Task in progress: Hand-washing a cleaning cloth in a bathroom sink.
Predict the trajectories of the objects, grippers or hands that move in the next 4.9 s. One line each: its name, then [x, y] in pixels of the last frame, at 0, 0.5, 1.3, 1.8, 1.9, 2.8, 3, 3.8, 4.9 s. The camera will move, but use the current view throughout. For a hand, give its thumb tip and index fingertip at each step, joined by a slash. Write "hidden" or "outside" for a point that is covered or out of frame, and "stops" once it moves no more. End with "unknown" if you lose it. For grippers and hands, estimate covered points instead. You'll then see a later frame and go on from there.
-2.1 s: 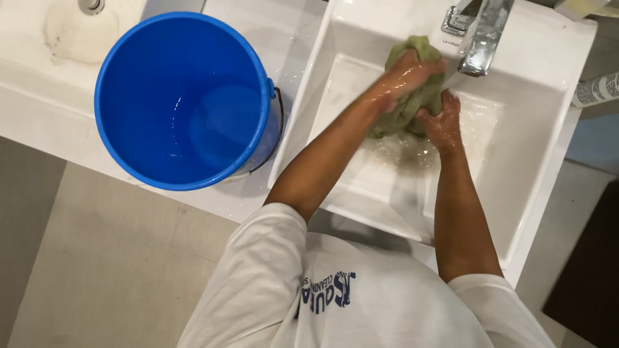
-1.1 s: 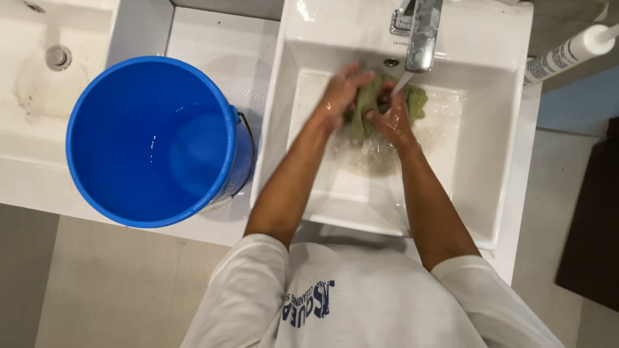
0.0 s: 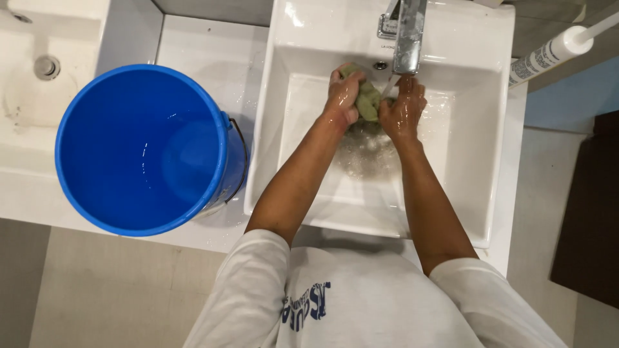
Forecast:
green cleaning cloth: [366, 97] [393, 105] [359, 93] [381, 116] [372, 117] [360, 109] [379, 123] [384, 88] [374, 116]
left hand: [362, 71]/[355, 66] [375, 111]/[370, 88] [334, 54]/[346, 59] [374, 93]/[380, 103] [373, 89]/[375, 96] [365, 86]/[370, 97] [380, 95]/[369, 105] [349, 77]/[368, 80] [383, 84]/[394, 100]
right hand: [385, 95]/[399, 77] [419, 77]/[410, 82] [369, 101]/[389, 81] [387, 87]/[391, 96] [368, 96]/[373, 98] [353, 98]/[364, 90] [387, 91]/[406, 73] [416, 83]/[407, 75] [369, 108]/[373, 114]

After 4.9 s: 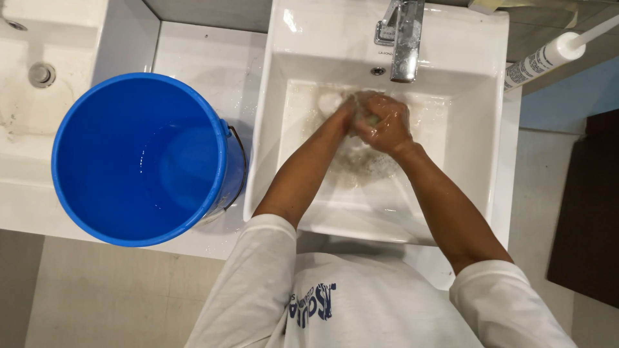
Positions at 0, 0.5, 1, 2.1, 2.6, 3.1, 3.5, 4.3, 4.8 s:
green cleaning cloth: [368, 119] [395, 126] [359, 114] [372, 140] [361, 90] [336, 112] [360, 118] [371, 129] [371, 128]
left hand: [376, 89]/[387, 103] [402, 91]/[391, 91] [377, 72]/[378, 74] [374, 105]/[371, 116] [348, 56]/[355, 57] [370, 91]/[377, 104] [387, 116]/[382, 106] [365, 96]/[364, 100] [347, 80]/[345, 82]
right hand: [362, 112]/[366, 118] [424, 99]/[421, 104] [368, 91]/[369, 74] [389, 75]/[394, 66] [364, 105]/[375, 94] [376, 93]/[377, 97] [391, 82]/[375, 75] [383, 97]/[384, 101] [431, 97]/[424, 111]

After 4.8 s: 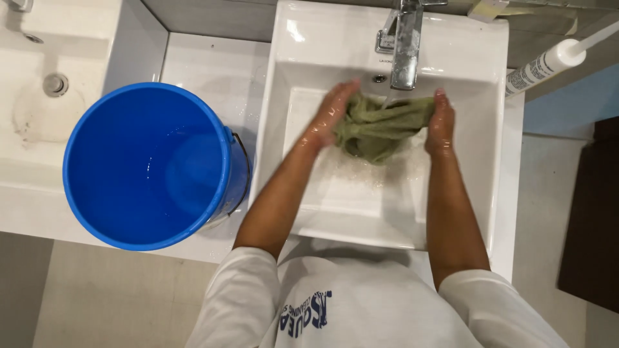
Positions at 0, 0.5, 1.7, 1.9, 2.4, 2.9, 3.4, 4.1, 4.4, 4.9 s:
green cleaning cloth: [379, 126] [364, 129] [361, 136] [360, 112] [342, 115] [348, 120] [355, 114] [364, 131] [365, 137] [349, 126]
left hand: [356, 77]/[353, 81] [357, 94]/[353, 97] [349, 98]/[356, 109] [351, 70]/[356, 82] [352, 106]/[363, 116] [348, 93]/[356, 102] [336, 95]/[351, 99] [370, 115]/[357, 116] [374, 108]/[365, 112] [332, 83]/[344, 86]
right hand: [440, 95]/[433, 109] [387, 101]/[398, 86] [376, 99]/[400, 83] [363, 113]/[372, 97] [361, 107]/[364, 121] [383, 97]/[402, 78] [348, 117]/[358, 97] [381, 94]/[389, 84] [369, 88]/[357, 98] [360, 102]/[360, 99]

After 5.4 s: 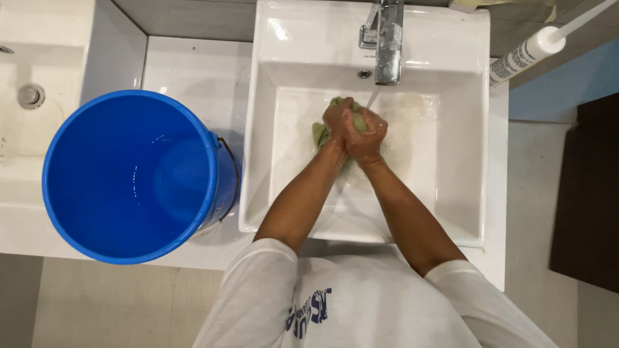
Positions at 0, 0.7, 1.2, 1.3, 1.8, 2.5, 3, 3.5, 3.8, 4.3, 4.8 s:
green cleaning cloth: [343, 124] [342, 90] [344, 115] [359, 129] [350, 97] [390, 110] [355, 112] [397, 113] [404, 110] [374, 99] [327, 85]
left hand: [356, 98]/[357, 101] [290, 43]/[316, 46] [356, 92]/[366, 95] [366, 110]/[356, 123] [322, 82]/[326, 89] [399, 108]/[391, 100] [333, 86]/[353, 94] [389, 84]/[380, 85] [403, 72]/[388, 67] [376, 58]/[368, 78] [312, 45]/[310, 58]
right hand: [376, 89]/[379, 95] [356, 122]/[378, 100] [360, 103]/[363, 105] [377, 105]/[392, 82] [365, 98]/[372, 88] [403, 96]/[368, 111] [374, 81]/[371, 84] [409, 96]/[414, 100] [440, 119]/[451, 115] [376, 179]/[365, 156] [318, 203]/[304, 178]

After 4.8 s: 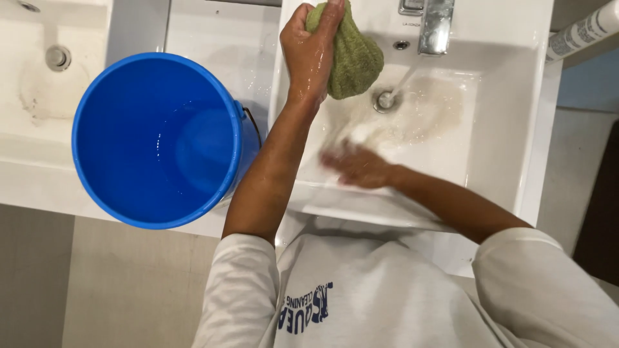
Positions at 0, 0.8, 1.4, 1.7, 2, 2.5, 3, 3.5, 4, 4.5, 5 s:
green cleaning cloth: [352, 54] [312, 55] [308, 53] [295, 59] [294, 57] [299, 61] [302, 58] [312, 62] [316, 66] [316, 65] [338, 79]
left hand: [337, 3]/[334, 20] [295, 11]/[297, 17] [290, 13]/[291, 22] [274, 14]/[275, 19] [271, 15]/[273, 18] [277, 18]/[278, 45] [281, 16]/[280, 38] [294, 23]/[291, 49] [300, 27]/[296, 53] [299, 27]/[296, 51] [342, 41]/[328, 67]
right hand: [334, 183]/[320, 156] [379, 64]/[380, 75] [400, 49]/[392, 51] [405, 33]/[384, 31] [411, 21]/[382, 21] [347, 94]/[345, 104] [421, 40]/[422, 47] [390, 76]/[385, 91] [378, 123]/[379, 133] [329, 177]/[311, 154] [403, 26]/[400, 50]

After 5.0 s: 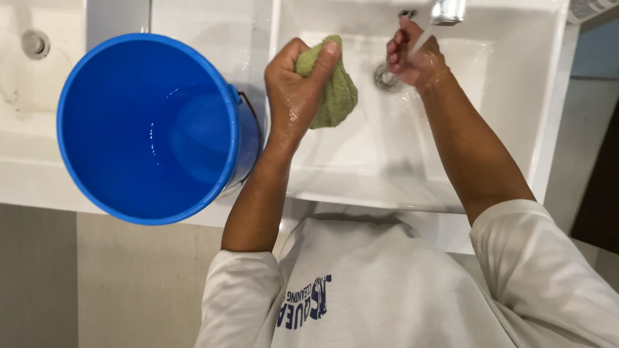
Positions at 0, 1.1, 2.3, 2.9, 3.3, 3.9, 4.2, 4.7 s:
green cleaning cloth: [330, 87] [351, 88] [373, 69] [364, 36] [361, 53] [369, 67] [374, 78] [367, 42]
left hand: [331, 47]/[318, 74] [360, 44]/[340, 72] [420, 56]/[411, 46] outside outside [361, 32]/[376, 46] [396, 81]/[390, 73] [332, 6]/[356, 8]
right hand: [399, 17]/[396, 43] [391, 46]/[380, 54] [429, 29]/[419, 25] [391, 77]/[389, 60] [382, 76]/[386, 59] [383, 50]/[386, 60] [390, 23]/[406, 9] [397, 34]/[390, 27]

